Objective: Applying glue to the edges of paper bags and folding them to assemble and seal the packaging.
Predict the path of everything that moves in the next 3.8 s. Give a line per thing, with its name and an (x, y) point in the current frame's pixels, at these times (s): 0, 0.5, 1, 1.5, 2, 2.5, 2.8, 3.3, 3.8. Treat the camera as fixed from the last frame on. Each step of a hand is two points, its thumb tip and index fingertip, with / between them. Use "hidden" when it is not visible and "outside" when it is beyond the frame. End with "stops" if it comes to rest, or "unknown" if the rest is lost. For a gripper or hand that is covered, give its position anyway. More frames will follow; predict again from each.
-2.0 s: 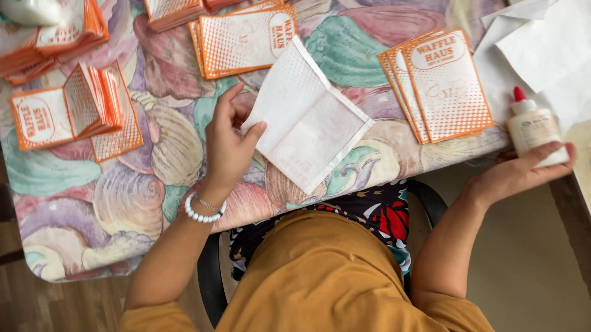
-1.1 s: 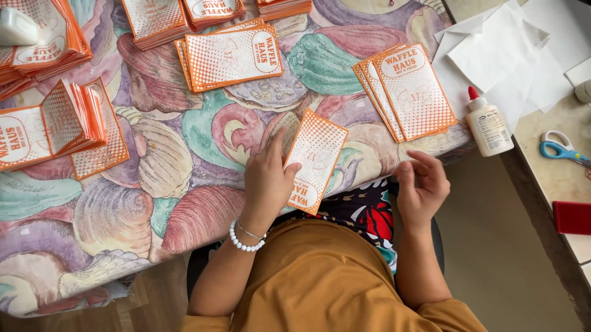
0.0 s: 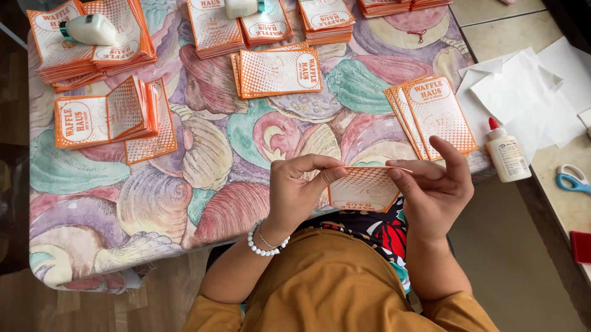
orange and white Waffle Haus paper bag: (364, 188) (353, 188) (344, 190) (338, 193) (350, 179) (351, 180) (353, 182) (351, 182) (330, 172)
left hand: (345, 167)/(342, 163) (339, 167)/(338, 165) (332, 177)/(333, 177) (294, 189)/(300, 179) (307, 173)/(305, 169) (304, 181)/(301, 173) (302, 181)/(303, 176) (302, 174)/(302, 173) (311, 195)/(307, 170)
right hand: (391, 173)/(437, 138) (379, 168)/(390, 147) (366, 162)/(371, 166) (363, 182)/(380, 135) (404, 194)/(432, 112) (391, 162)/(427, 123) (400, 162)/(439, 126) (399, 155)/(430, 118) (356, 147)/(363, 116)

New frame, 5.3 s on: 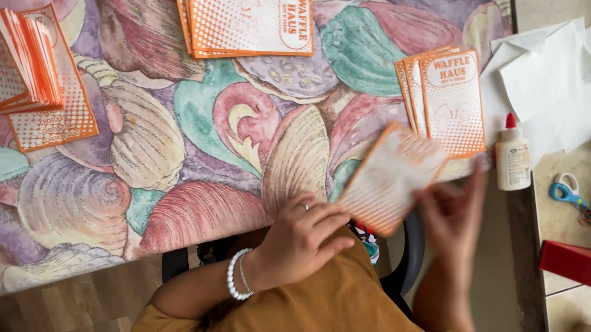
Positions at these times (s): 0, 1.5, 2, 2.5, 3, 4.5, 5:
small stack of glued Waffle Haus bags: (445, 103) (478, 71) (470, 60) outside outside outside outside
stack of folded Waffle Haus bags: (249, 25) (249, 25) (249, 25) (249, 25) (249, 25) (252, 19) (258, 15)
left hand: (355, 238)/(347, 218) (435, 103)/(449, 62) (426, 80)/(431, 70) (398, 47)/outside (405, 29)/outside (247, 67)/outside (246, 69)/outside
right hand: (421, 192)/(478, 159) (460, 116)/(488, 77) (493, 87)/(526, 55) (465, 8)/outside outside (305, 28)/outside (338, 33)/outside

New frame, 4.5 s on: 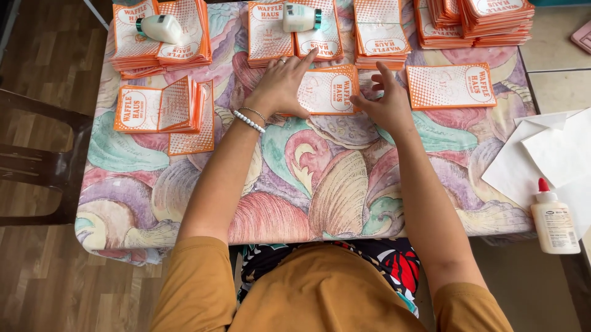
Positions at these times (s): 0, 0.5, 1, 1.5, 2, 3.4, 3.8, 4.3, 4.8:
white paper sheets: (547, 161) (547, 161) outside outside (580, 142) stops
orange and white Waffle Haus paper bag: hidden hidden hidden hidden (349, 102) (408, 171) (472, 174) (462, 175) (465, 176)
orange and white Waffle Haus paper bag: hidden hidden hidden hidden hidden (300, 172) (300, 178) (298, 179) (328, 183)
orange and white Waffle Haus paper bag: hidden hidden hidden hidden hidden (272, 154) (277, 160) (273, 162) (305, 165)
orange and white Waffle Haus paper bag: hidden hidden hidden hidden hidden (261, 150) (268, 156) (265, 158) (293, 161)
left hand: (310, 120)/(316, 50) (309, 120)/(321, 48) (314, 120)/(326, 50) (319, 101)/(325, 53) (324, 99)/(323, 83) (276, 172)/(278, 177) (277, 178)/(276, 184) (272, 178)/(273, 184) (303, 181)/(302, 186)
right hand: (353, 97)/(378, 63) (374, 100)/(397, 67) (533, 137)/(560, 112) (562, 123)/(574, 104) outside (419, 177)/(425, 177) (470, 175)/(493, 149) (415, 187)/(431, 159) (371, 201)/(396, 164)

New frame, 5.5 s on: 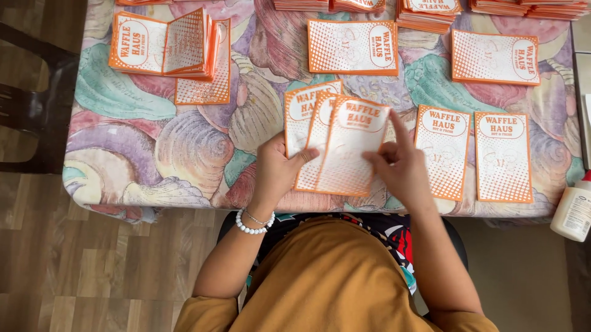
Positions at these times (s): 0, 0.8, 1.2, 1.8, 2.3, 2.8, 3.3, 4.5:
orange and white Waffle Haus paper bag: (503, 158) (503, 158) (503, 158) (503, 158) (506, 154) (497, 157) (499, 154) (467, 201)
orange and white Waffle Haus paper bag: (440, 152) (440, 152) (440, 152) (447, 147) (450, 136) (449, 138) (444, 134) (441, 136)
orange and white Waffle Haus paper bag: (352, 147) (376, 139) (378, 140) (382, 135) stops
orange and white Waffle Haus paper bag: (303, 123) (253, 135) (262, 136) stops
left hand: (318, 149)/(306, 140) (249, 137)/(218, 97) (282, 164)/(276, 129) (323, 178)/(324, 146) (422, 205)/(429, 182) (470, 220)/(484, 197) (477, 218)/(488, 197) (489, 192)/(495, 185)
right hand: (369, 155)/(394, 111) (312, 169)/(315, 138) (311, 164)/(316, 129) (396, 174)/(418, 141) (478, 178)/(505, 160) (501, 192)/(537, 186) (508, 189)/(558, 185) (478, 203)/(502, 198)

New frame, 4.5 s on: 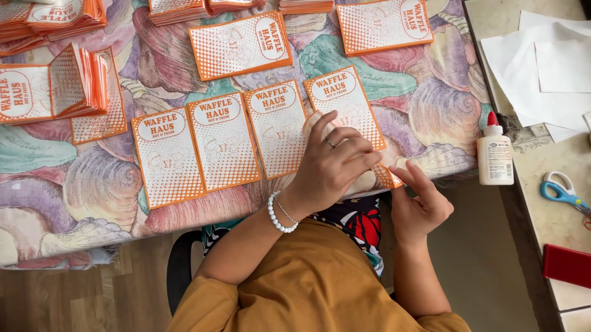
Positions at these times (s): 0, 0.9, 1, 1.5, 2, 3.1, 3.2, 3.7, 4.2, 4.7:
orange and white Waffle Haus paper bag: (374, 175) (416, 143) (429, 125) (417, 125) stops
orange and white Waffle Haus paper bag: (279, 129) (279, 129) (279, 129) (279, 129) (279, 129) (279, 129) (279, 129) (279, 129) (285, 129) (259, 156)
orange and white Waffle Haus paper bag: (223, 141) (223, 141) (223, 141) (223, 141) (226, 139) (267, 140) (258, 140) (220, 149) (211, 154) (211, 154)
orange and white Waffle Haus paper bag: (168, 158) (168, 158) (168, 158) (171, 159) (139, 163) (166, 180) (161, 175) (152, 175) stops
left hand: (377, 163)/(380, 155) (348, 180)/(343, 163) (265, 167)/(252, 152) (185, 193)/(130, 170) (117, 187)/(110, 184) (178, 194)/(162, 168) (171, 189)/(158, 165) (227, 196)/(229, 164) (226, 195)/(225, 169) (284, 186)/(276, 147)
right hand: (395, 172)/(410, 164) (449, 156)/(464, 160) (461, 146)/(487, 144) (338, 158)/(366, 137) (223, 186)/(223, 179) (291, 182)/(286, 172) (276, 184)/(268, 176) (258, 191)/(261, 155) (274, 178)/(272, 171) (319, 174)/(319, 177)

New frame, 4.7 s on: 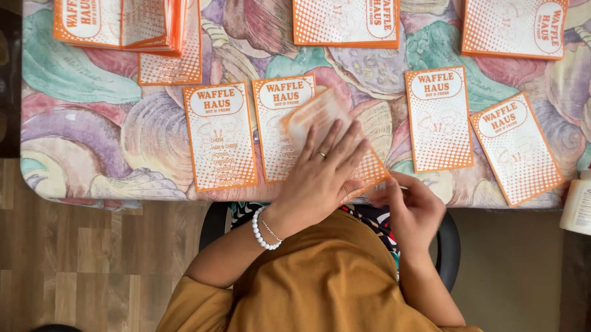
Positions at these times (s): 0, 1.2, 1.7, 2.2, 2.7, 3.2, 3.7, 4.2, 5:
orange and white Waffle Haus paper bag: (517, 148) (517, 148) (513, 158) (559, 153) (510, 146) (504, 163) (539, 163) (543, 152) (512, 137)
orange and white Waffle Haus paper bag: (336, 143) (350, 135) (350, 134) (354, 136) (362, 129) (361, 129) (358, 125) stops
left hand: (365, 184)/(368, 141) (401, 186)/(412, 142) (404, 181)/(424, 152) (399, 198)/(412, 147) (404, 188)/(421, 155) (398, 191)/(413, 164) (386, 181)/(413, 166) (396, 204)/(413, 174) (315, 53)/outside
right hand: (397, 177)/(396, 181) (480, 194)/(533, 158) (560, 202)/(561, 201) (590, 193)/outside (465, 206)/(518, 166) (501, 204)/(497, 195) (544, 207)/(587, 212) (531, 197)/outside (548, 175)/(574, 172)

